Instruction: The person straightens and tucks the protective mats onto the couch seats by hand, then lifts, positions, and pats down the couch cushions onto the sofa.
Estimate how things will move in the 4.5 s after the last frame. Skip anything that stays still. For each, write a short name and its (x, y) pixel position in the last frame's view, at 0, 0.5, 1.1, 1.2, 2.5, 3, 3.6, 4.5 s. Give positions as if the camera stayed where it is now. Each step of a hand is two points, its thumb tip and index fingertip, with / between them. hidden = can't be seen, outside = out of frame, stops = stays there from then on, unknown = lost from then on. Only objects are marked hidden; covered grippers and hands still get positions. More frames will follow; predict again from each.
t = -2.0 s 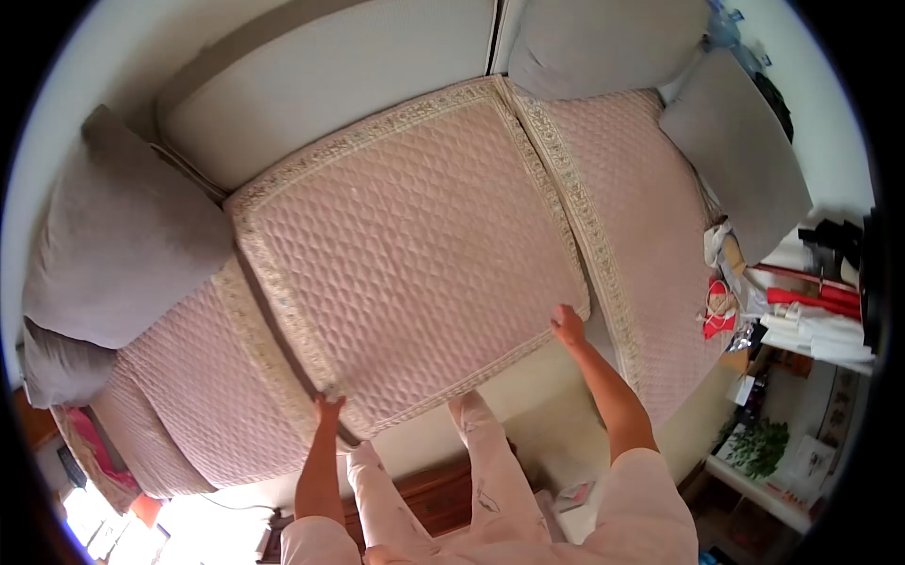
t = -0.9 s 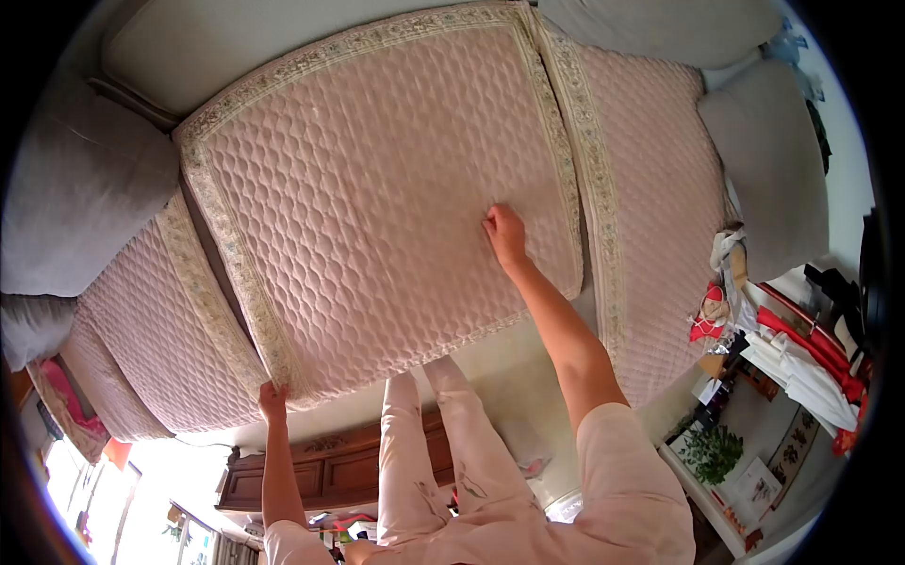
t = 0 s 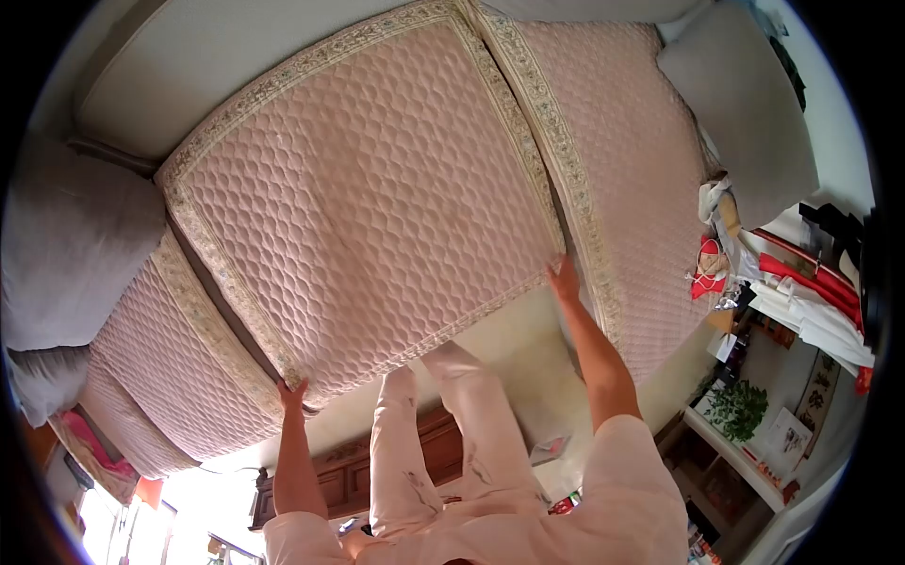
pink quilted seat mat with cream border: (365, 198) (357, 210) (373, 227) (372, 220) stops
left hand: (310, 381)/(290, 376) (318, 416)/(314, 410) (316, 474)/(310, 465) (307, 447)/(297, 441) (361, 326)/(360, 326) (431, 385)/(429, 387) (552, 449)/(542, 451) (469, 363)/(451, 360)
right hand: (546, 265)/(561, 255) (542, 213)/(555, 210) (553, 226)/(561, 216) (543, 223)/(557, 210) (581, 264)/(582, 262) (519, 265)/(516, 255) (561, 242)/(568, 231) (513, 146)/(511, 132)

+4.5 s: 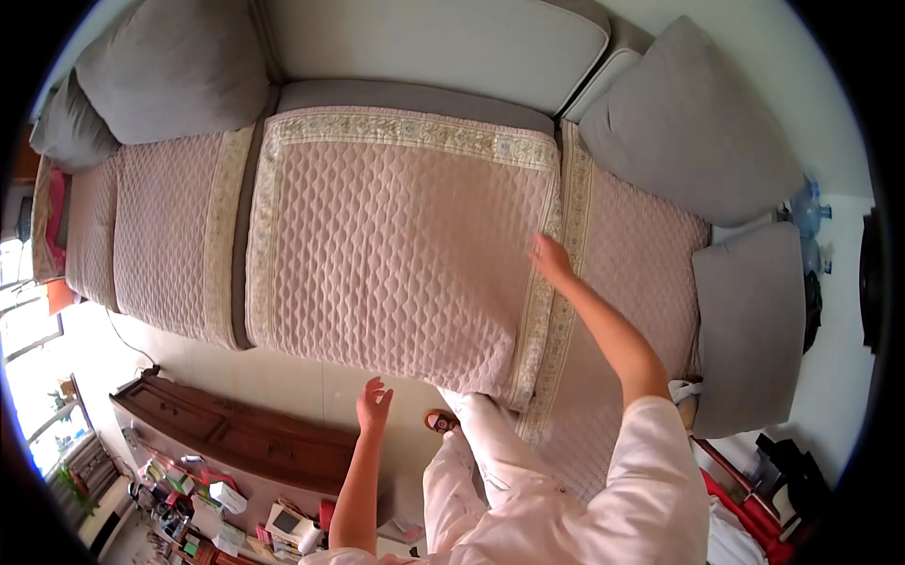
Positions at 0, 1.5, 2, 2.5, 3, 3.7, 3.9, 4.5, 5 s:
pink quilted seat mat with cream border: (399, 247) (429, 408) (351, 544) (355, 560) (343, 506) (405, 204) (403, 186) (400, 201) (395, 199)
left hand: (391, 394)/(379, 381) (179, 466)/(173, 463) (120, 560)/(120, 558) (116, 548)/(120, 543) unknown
right hand: (531, 254)/(537, 243) (653, 545)/(660, 540) outside outside (743, 519)/(752, 503) (627, 160)/(629, 163) (603, 130)/(605, 113) (554, 194)/(567, 197) (558, 172)/(568, 174)

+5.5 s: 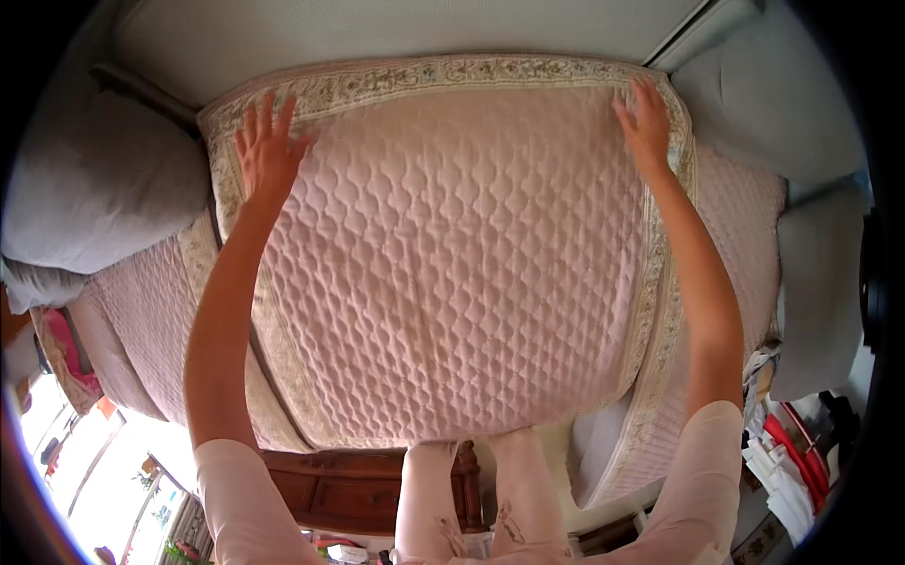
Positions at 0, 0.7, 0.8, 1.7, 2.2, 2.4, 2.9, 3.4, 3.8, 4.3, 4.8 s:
pink quilted seat mat with cream border: (452, 247) (455, 230) (452, 234) (462, 223) (457, 230) (440, 240) (443, 259) (452, 260) (451, 258) (442, 259) (427, 256)
left hand: (297, 136)/(275, 106) (285, 111)/(268, 100) (284, 109)/(268, 102) (396, 67)/(386, 68) (386, 68)/(378, 72) (384, 65)/(379, 67) (253, 275)/(240, 254) (296, 407)/(292, 405) (311, 426)/(301, 427) (314, 459)/(307, 461) (309, 454)/(307, 460)
right hand: (624, 102)/(638, 80) (607, 66)/(617, 65) (607, 64)/(616, 66) (493, 65)/(497, 54) (626, 94)/(633, 78) (628, 89)/(633, 76) (643, 266)/(655, 250) (628, 369)/(638, 360) (611, 388)/(627, 377) (246, 264)/(250, 248) (202, 192)/(207, 182)

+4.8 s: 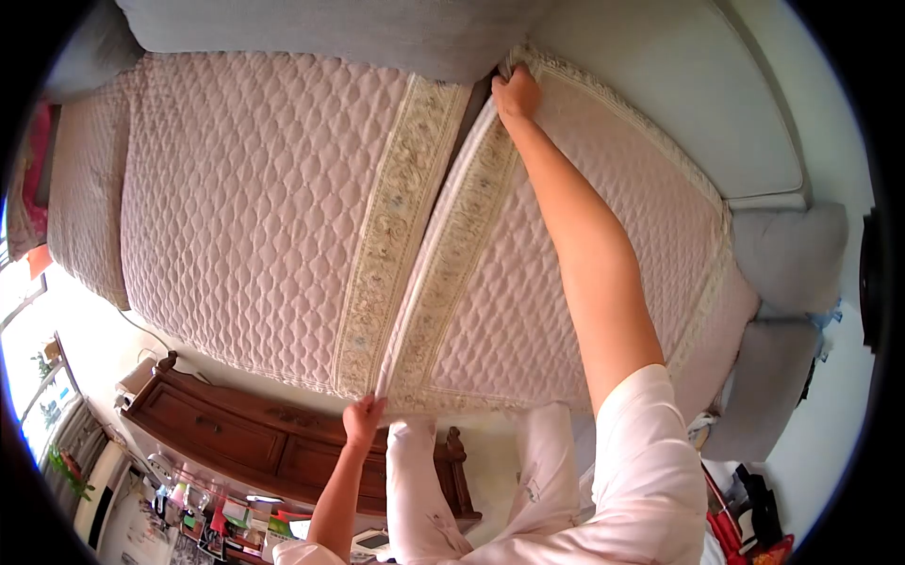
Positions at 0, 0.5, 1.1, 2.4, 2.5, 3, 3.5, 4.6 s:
pink quilted seat mat with cream border: (566, 247) (576, 263) stops
left hand: (388, 404)/(379, 411) (424, 314)/(415, 291) (407, 406)/(396, 384) (535, 384)/(560, 358) (521, 420)/(543, 392) (644, 397)/(656, 380) (699, 372)/(717, 346) (696, 369)/(714, 343)
right hand: (499, 73)/(503, 69) (487, 181)/(484, 166) (617, 414)/(624, 408) (623, 408)/(638, 393) (604, 426)/(613, 408) (702, 426)/(705, 422) (776, 412)/(782, 414) (759, 450)/(761, 447)

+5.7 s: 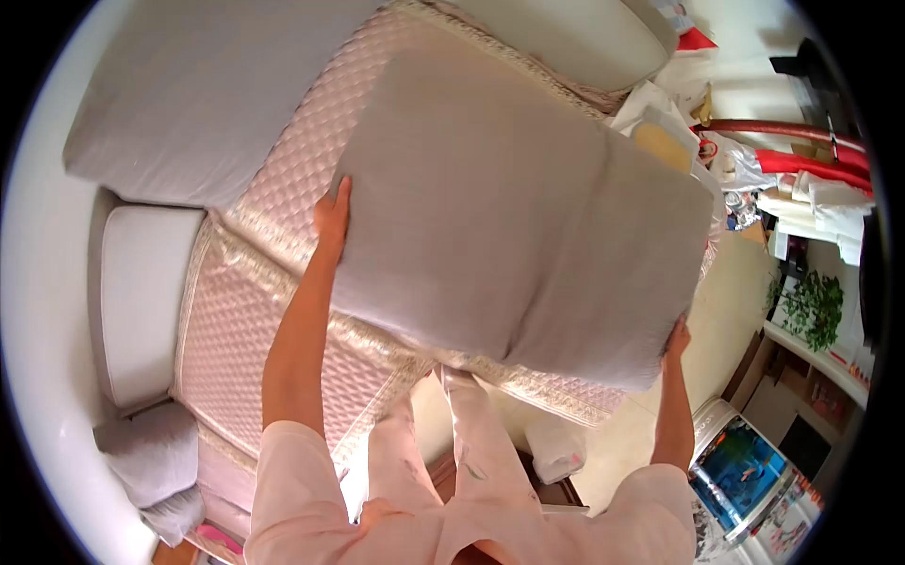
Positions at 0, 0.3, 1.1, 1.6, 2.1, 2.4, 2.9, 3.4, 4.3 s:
large gray couch cushion: (520, 226) (471, 280) (268, 367) (268, 367) (268, 367) (256, 340) (283, 340) stops
left hand: (349, 182)/(344, 196) (224, 312)/(241, 314) (272, 486)/(251, 484) (361, 485)/(361, 475) (329, 475)/(322, 461) (268, 435)/(273, 432) (231, 471)/(215, 468) (207, 425)/(187, 419) (169, 427)/(159, 428)
right hand: (681, 317)/(670, 321) (716, 347)/(700, 343) (289, 431)/(279, 413) (353, 460)/(354, 449) (341, 471)/(340, 462) (272, 431)/(280, 418) (240, 420)/(225, 406) (189, 434)/(172, 425) (164, 288)/(159, 267)

